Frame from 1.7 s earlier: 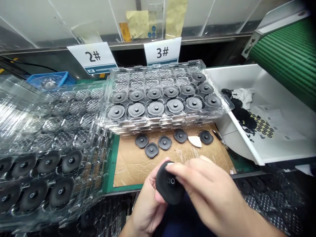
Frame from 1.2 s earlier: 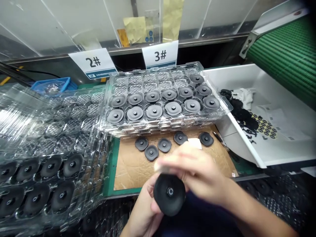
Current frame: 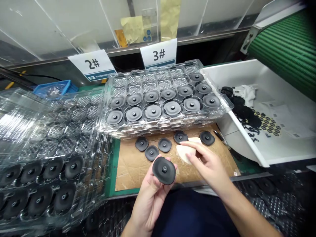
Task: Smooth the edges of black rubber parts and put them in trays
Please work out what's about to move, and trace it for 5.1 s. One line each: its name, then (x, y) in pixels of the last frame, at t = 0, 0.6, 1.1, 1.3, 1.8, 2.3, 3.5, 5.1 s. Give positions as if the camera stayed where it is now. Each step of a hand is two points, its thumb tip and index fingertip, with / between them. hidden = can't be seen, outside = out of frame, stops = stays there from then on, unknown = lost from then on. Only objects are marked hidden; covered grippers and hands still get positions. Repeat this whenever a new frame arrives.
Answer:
black rubber disc: (164, 170) (168, 176) (178, 183) (179, 187) (182, 197) (173, 177) (168, 183) hidden
cream wedge sponge: (185, 153) (176, 196) (185, 167) (187, 165) (188, 162) (186, 156) hidden hidden
left hand: (159, 175)/(161, 157) (171, 178)/(167, 158) (178, 184)/(173, 162) unknown
right hand: (184, 156)/(178, 148) (175, 188)/(160, 185) (197, 186)/(181, 180) (184, 198)/(171, 205) (189, 157)/(182, 153) (187, 159)/(183, 153) (184, 181)/(167, 179) (168, 180)/(154, 182)

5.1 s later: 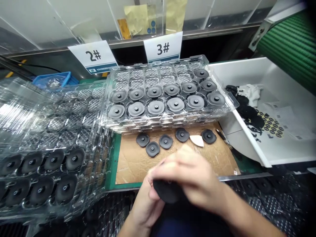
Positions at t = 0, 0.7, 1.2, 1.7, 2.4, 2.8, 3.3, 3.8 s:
black rubber disc: hidden (163, 172) (173, 176) (170, 190) (167, 173) (165, 177) (164, 166) (164, 168)
cream wedge sponge: hidden (162, 185) (187, 174) (179, 178) (168, 184) (173, 163) (181, 171) (172, 179)
right hand: (173, 175)/(158, 176) (174, 193)/(158, 186) (194, 180)/(180, 171) (176, 174)/(160, 175) (191, 182)/(172, 178) (183, 173)/(168, 170) (183, 164)/(178, 162) (170, 173)/(157, 169)

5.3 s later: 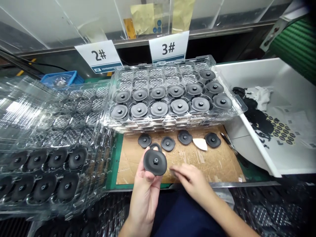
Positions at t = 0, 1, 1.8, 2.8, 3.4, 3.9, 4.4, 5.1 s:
black rubber disc: (155, 162) (158, 169) (164, 162) (174, 201) (171, 181) (186, 183) (183, 187) (197, 200)
cream wedge sponge: (174, 173) (173, 166) (159, 176) (168, 186) (185, 159) stops
left hand: (148, 167)/(146, 149) (161, 178)/(148, 155) (159, 176)/(156, 153) (160, 176)/(180, 179) (153, 172)/(173, 161) (195, 204)/(175, 160) (199, 214)/(177, 167) outside/(194, 170)
right hand: (177, 171)/(170, 169) (180, 182)/(168, 172) (176, 179)/(165, 165) (172, 189)/(164, 193) (202, 157)/(197, 151) (203, 188)/(194, 175) (202, 194)/(194, 187) (221, 217)/(223, 213)

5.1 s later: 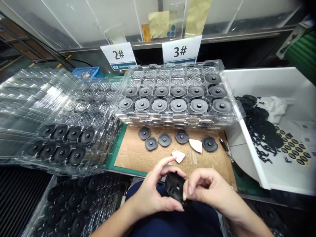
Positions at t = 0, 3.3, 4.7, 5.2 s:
black rubber disc: (176, 188) (96, 119) stops
black rubber disc: hidden outside hidden (145, 199)
right hand: (187, 198)/(190, 196) outside unknown

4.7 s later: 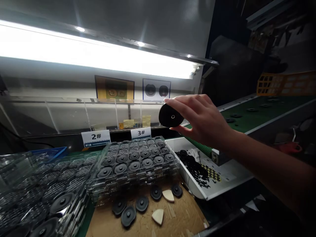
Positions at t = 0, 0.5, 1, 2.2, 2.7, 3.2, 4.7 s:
black rubber disc: (171, 116) (143, 230) (128, 216) (132, 196) (138, 198) outside (138, 207)
cream wedge sponge: (158, 216) (158, 216) (158, 217) (126, 206) (148, 210) hidden (136, 215)
right hand: (173, 126)/(166, 103) outside/(138, 210) (156, 223)/(153, 205) (134, 194)/(127, 191) (147, 197)/(141, 196) (140, 200)/(133, 207) (142, 199)/(135, 196)

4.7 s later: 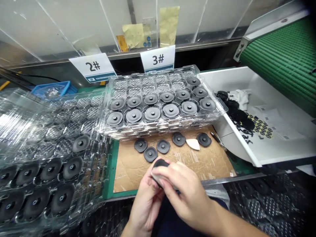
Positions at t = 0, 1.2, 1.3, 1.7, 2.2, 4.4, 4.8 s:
black rubber disc: (160, 170) (158, 167) (156, 163) (154, 164) (161, 175) hidden (168, 185)
cream wedge sponge: (157, 179) (162, 178) (168, 165) (171, 172) (153, 162) (154, 184) (165, 172)
left hand: (156, 174)/(157, 158) (156, 168)/(154, 151) (151, 167)/(151, 151) (147, 167)/(148, 151) (158, 172)/(156, 156) unknown
right hand: (167, 178)/(156, 171) (173, 176)/(161, 172) (173, 163)/(166, 160) (174, 170)/(170, 169) (160, 166)/(150, 162) (168, 181)/(155, 184) (173, 170)/(159, 171)

